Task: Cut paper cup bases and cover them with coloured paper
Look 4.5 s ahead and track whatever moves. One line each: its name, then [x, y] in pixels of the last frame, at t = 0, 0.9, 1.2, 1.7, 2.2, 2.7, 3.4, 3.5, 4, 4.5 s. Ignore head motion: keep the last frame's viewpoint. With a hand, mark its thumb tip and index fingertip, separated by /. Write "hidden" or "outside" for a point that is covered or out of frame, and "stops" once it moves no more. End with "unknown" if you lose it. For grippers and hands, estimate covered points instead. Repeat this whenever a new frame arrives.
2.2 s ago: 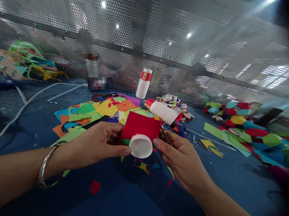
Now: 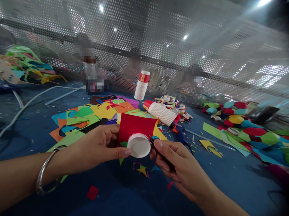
white paper cup base with green tabs: [139, 145] [138, 148] [137, 148] [136, 145] [137, 149] [136, 151] [133, 149] stops
red paper sheet: [137, 126] [138, 127] [139, 126] [141, 124] [141, 126] [142, 127] [145, 129] [145, 129] [143, 130] [142, 132]
left hand: [132, 153]/[134, 141] [128, 156]/[130, 146] [125, 155]/[127, 147] [126, 149]/[123, 146] [131, 147]/[127, 149] [129, 150]/[122, 150] [130, 144]/[127, 145] [132, 140]/[132, 141] [130, 146]/[129, 142] [129, 148]/[130, 134]
right hand: [156, 138]/[152, 160] [152, 143]/[157, 163] [153, 143]/[158, 164] [153, 142]/[158, 163] [152, 144]/[158, 162] [151, 145]/[156, 165] [150, 146]/[156, 167] [151, 145]/[155, 167] [149, 145]/[154, 166] [148, 144]/[149, 162]

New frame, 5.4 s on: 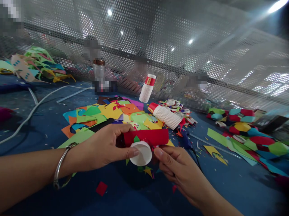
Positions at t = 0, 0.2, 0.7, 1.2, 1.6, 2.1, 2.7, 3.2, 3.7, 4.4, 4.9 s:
white paper cup base with green tabs: [140, 153] [140, 154] [142, 148] [141, 148] [141, 148] [141, 146] [142, 150] [140, 150] [133, 143] [138, 155] [139, 148]
red paper sheet: [148, 137] [148, 137] [151, 133] [152, 134] [151, 134] [151, 132] [152, 136] [150, 136] [146, 137] [147, 141] [150, 136]
small metal snips: [155, 149] [155, 150] [157, 149] [157, 149] [158, 149] [158, 148] [157, 149] [157, 149] [160, 147] [163, 147] [169, 141]
left hand: [138, 153]/[137, 142] [135, 153]/[136, 139] [139, 147]/[132, 138] [137, 148]/[133, 142] [138, 147]/[131, 143] [137, 143]/[132, 138] [139, 148]/[133, 143] [137, 148]/[134, 141] [139, 135]/[135, 134] [141, 151]/[141, 133] [142, 147]/[140, 146]
right hand: [154, 147]/[157, 166] [154, 148]/[158, 167] [157, 146]/[159, 165] [158, 146]/[159, 165] [157, 146]/[160, 166] [158, 144]/[159, 164] [157, 146]/[159, 165] [156, 146]/[160, 166] [164, 140]/[163, 157] [151, 150]/[154, 151] [160, 143]/[159, 145]

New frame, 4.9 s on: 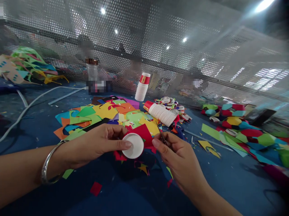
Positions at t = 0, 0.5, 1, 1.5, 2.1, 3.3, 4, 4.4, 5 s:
white paper cup base with green tabs: [133, 146] [131, 133] [134, 140] [135, 143] [136, 144] [136, 149] [136, 144] stops
red paper sheet: [143, 134] [144, 135] [145, 127] [145, 131] [145, 132] [146, 135] [147, 133] [147, 135] [148, 135]
small metal snips: [163, 138] [151, 140] [151, 142] [151, 144] [152, 144] [150, 147] [151, 143] stops
left hand: [135, 145]/[134, 144] [132, 133]/[134, 129] [134, 141]/[133, 138] [135, 146]/[132, 141] [135, 147]/[133, 145] [138, 151]/[138, 150] [136, 147]/[136, 141] [136, 148]/[141, 139] [133, 148]/[140, 138]
right hand: [153, 140]/[153, 142] [153, 138]/[148, 153] [153, 139]/[148, 158] [153, 141]/[150, 163] [152, 142]/[151, 163] [150, 146]/[150, 161] [152, 142]/[151, 159] [151, 142]/[151, 159] [151, 144]/[152, 161]

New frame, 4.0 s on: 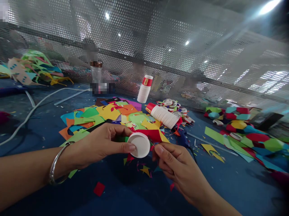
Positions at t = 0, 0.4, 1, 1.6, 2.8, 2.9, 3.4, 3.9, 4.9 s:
white paper cup base with green tabs: [139, 145] [138, 146] [138, 147] [136, 147] [136, 142] [136, 145] [138, 150] [137, 149] [129, 172]
red paper sheet: [150, 134] [150, 137] [151, 137] [150, 140] [149, 138] [150, 139] [151, 145] [151, 145] [144, 168]
small metal snips: [154, 145] [153, 145] [153, 146] [153, 147] [152, 146] [153, 145] [152, 148] [152, 148] [160, 134]
left hand: [139, 149]/[139, 143] [139, 149]/[144, 140] [136, 150]/[143, 140] [133, 149]/[140, 139] [135, 142]/[138, 131] [136, 146]/[139, 133] [138, 150]/[141, 139] [137, 148]/[134, 125] [131, 169]/[136, 141]
right hand: [154, 144]/[154, 161] [154, 144]/[153, 161] [154, 146]/[155, 163] [152, 146]/[155, 163] [152, 145]/[153, 162] [152, 144]/[154, 160] [151, 147]/[158, 163] [151, 146]/[157, 164] [162, 137]/[161, 148]

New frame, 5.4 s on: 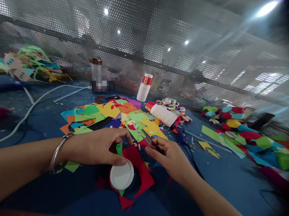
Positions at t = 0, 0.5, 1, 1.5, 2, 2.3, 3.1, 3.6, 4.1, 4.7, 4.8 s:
white paper cup base with green tabs: [122, 174] [124, 167] [124, 167] [124, 167] [124, 167] [124, 167] [124, 167] [124, 167] [124, 167] [127, 164] [127, 165]
red paper sheet: [140, 167] [140, 167] [138, 163] [146, 118] [142, 127] stops
small metal snips: [155, 146] [164, 126] [166, 128] [170, 126] [170, 127] [167, 127] [161, 138] [159, 139] [165, 134] [157, 137] [156, 137]
left hand: [130, 164]/[131, 146] [123, 154]/[120, 151] [133, 156]/[135, 152] [141, 114]/[140, 111] [135, 114]/[139, 107] [136, 114]/[141, 116] [129, 138]/[129, 139] [128, 129]/[126, 131] [130, 146]/[126, 147] [124, 154]/[119, 155] [123, 154]/[117, 156]
right hand: [145, 147]/[151, 153] [158, 128]/[159, 133] [159, 132]/[161, 135] [165, 129]/[166, 134] [163, 129]/[165, 132] [161, 129]/[163, 134] [154, 139]/[161, 145] [157, 144]/[163, 150] [159, 137]/[166, 142] [154, 140]/[162, 146] [152, 141]/[162, 147]

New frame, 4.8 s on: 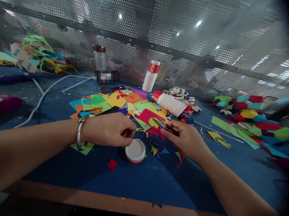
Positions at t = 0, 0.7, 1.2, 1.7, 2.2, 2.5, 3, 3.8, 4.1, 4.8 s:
white paper cup base with green tabs: [135, 151] [145, 133] [140, 131] [147, 137] [154, 130] [152, 129] [153, 121] [152, 117] stops
small metal snips: [164, 126] [160, 128] [162, 127] [158, 127] [166, 120] [165, 122] [165, 122] [168, 119] [168, 120] [170, 120]
left hand: [132, 141]/[126, 142] [138, 126]/[133, 129] [136, 123]/[130, 125] [144, 130]/[138, 132] [148, 133]/[146, 122] [149, 134]/[145, 127] [148, 125]/[147, 110] [148, 120]/[143, 107] [148, 121]/[143, 107] [149, 121]/[145, 109]
right hand: [160, 130]/[170, 135] [155, 133]/[158, 140] [157, 132]/[161, 139] [152, 133]/[154, 138] [160, 124]/[161, 130] [160, 126]/[159, 130] [158, 126]/[156, 126] [161, 125]/[162, 128] [161, 125]/[164, 129] [162, 125]/[165, 128]

